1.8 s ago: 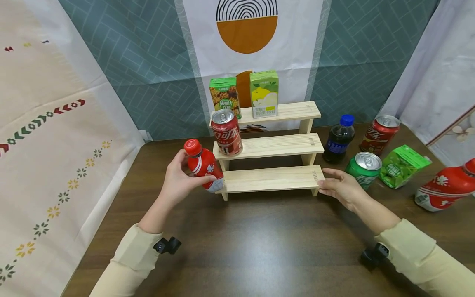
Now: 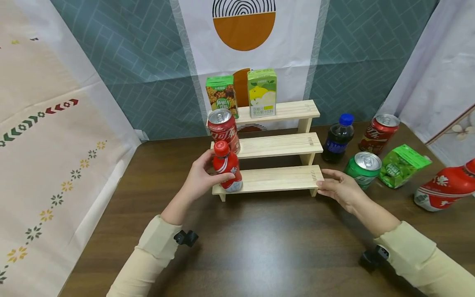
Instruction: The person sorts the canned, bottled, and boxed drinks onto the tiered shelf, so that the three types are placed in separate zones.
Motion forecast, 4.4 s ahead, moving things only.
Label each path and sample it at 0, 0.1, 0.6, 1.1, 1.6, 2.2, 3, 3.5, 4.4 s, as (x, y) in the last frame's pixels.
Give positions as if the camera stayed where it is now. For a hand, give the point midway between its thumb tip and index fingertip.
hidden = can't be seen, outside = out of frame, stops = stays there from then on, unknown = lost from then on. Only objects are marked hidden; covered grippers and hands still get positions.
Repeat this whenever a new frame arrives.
left hand: (226, 162) (226, 162) (228, 162) (214, 169) (199, 174) (198, 175) (205, 179) (209, 183) (210, 182)
right hand: (317, 176) (317, 176) (318, 177) (320, 178) (334, 166) (370, 152) (403, 148) (407, 152) (411, 152)

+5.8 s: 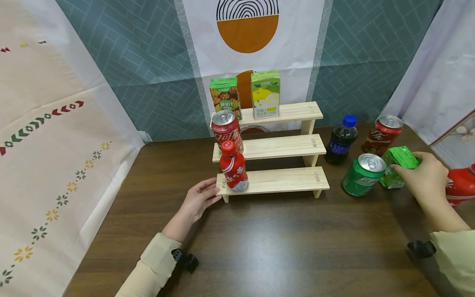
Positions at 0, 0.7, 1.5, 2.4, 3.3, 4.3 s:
green grape juice box: (398, 166) (395, 169) (401, 143) (370, 103) (319, 88) (301, 93)
right hand: (404, 160) (402, 160) (410, 127) (376, 80) (321, 66) (303, 74)

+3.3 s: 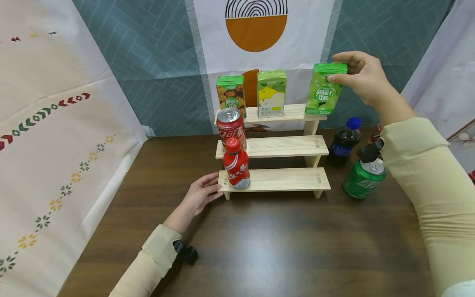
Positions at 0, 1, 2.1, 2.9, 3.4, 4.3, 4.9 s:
green grape juice box: (325, 89) (307, 93) stops
right hand: (328, 68) (309, 75) (338, 72) (364, 110) (369, 140) (369, 165) (369, 170)

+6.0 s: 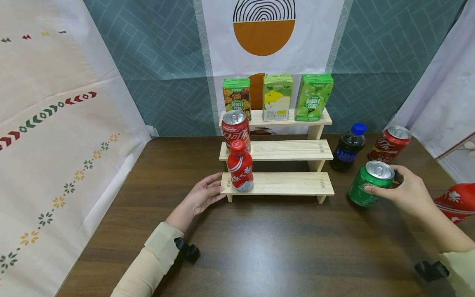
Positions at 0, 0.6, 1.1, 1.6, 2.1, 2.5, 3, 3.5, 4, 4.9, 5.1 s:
green Sprite can: (370, 184) (368, 173) (353, 158) (331, 147) (310, 137) (294, 134) (282, 134) (279, 133) stops
right hand: (375, 178) (372, 165) (357, 150) (334, 139) (311, 127) (295, 126) (282, 125) (281, 124) (278, 124) (305, 110) (321, 102)

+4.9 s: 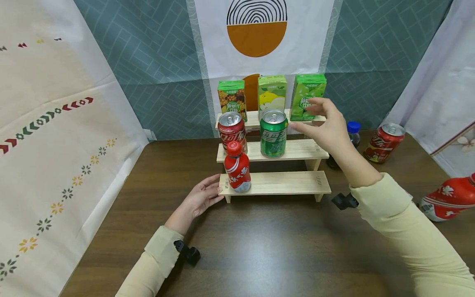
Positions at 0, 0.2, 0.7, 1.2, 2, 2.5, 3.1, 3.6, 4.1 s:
right hand: (299, 110) (314, 102) (356, 89) (388, 96) (393, 126) (392, 132) (391, 134) (389, 136) (385, 137)

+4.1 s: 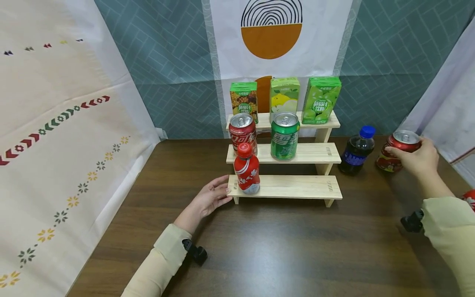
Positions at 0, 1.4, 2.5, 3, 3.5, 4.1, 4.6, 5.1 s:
red and yellow Coca-Cola can: (397, 151) (396, 140) (339, 141) (329, 140) (327, 138) (324, 135) stops
right hand: (401, 143) (398, 129) (341, 131) (330, 129) (331, 126) (329, 123) (339, 121) (362, 123)

